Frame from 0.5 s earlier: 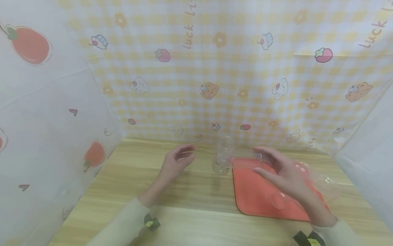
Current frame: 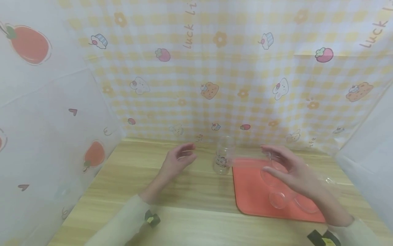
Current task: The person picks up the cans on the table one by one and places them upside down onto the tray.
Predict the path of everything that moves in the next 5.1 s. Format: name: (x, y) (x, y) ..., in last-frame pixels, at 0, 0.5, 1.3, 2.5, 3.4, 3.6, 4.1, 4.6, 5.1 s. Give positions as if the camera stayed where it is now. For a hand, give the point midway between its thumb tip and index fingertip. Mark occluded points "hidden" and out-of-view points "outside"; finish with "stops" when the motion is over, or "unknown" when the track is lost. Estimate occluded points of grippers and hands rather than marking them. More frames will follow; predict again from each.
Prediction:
plain clear plastic can: (249, 159) (256, 158) (261, 157) (260, 156) (255, 160) (255, 164) stops
left hand: (192, 151) (201, 143) (230, 139) (234, 143) stops
right hand: (263, 161) (270, 160) (275, 159) (270, 157) (254, 158) (252, 160) (251, 162) (251, 157) (255, 156)

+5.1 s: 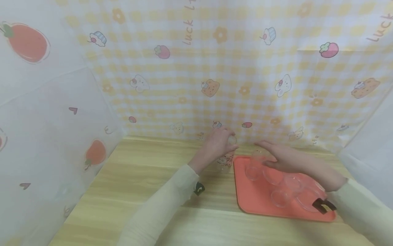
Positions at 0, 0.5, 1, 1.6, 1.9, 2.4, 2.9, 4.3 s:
clear plastic can with floral label: (226, 154) (226, 153) (215, 150) (202, 151) (193, 150) (179, 154) (172, 161) (162, 171)
left hand: (235, 142) (235, 141) (225, 136) (209, 136) (197, 135) (182, 139) (170, 145) (149, 155)
right hand: (257, 154) (260, 158) (264, 159) (267, 158) (271, 157) (278, 159) (286, 162) (294, 165)

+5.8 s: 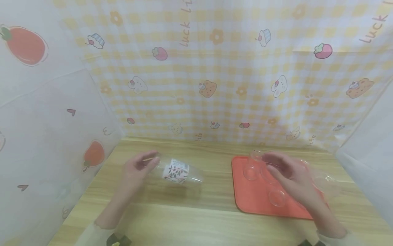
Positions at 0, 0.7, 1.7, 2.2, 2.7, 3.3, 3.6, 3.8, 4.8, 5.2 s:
clear plastic can with floral label: (176, 171) (186, 169) (197, 170) (202, 169) (209, 168) (210, 170) (211, 170) (212, 169) (217, 168) (221, 167)
left hand: (155, 156) (162, 156) (173, 157) (178, 158) (182, 159) (184, 161) (182, 164) (181, 164) (175, 165) (173, 165)
right hand: (265, 163) (255, 162) (241, 165) (235, 166) (228, 168) (228, 170) (229, 170) (229, 170) (234, 169) (238, 167)

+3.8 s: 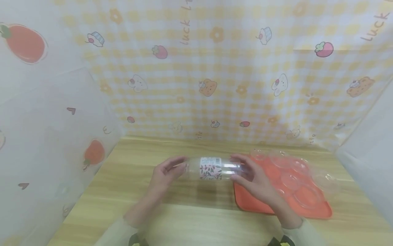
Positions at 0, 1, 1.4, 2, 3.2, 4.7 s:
clear plastic can with floral label: (212, 168) (217, 167) (221, 166) (228, 164) (245, 162) (265, 169)
left hand: (181, 163) (175, 163) (174, 163) (171, 163) (166, 167) (155, 166)
right hand: (229, 168) (234, 167) (238, 166) (245, 164) (264, 164) (282, 166)

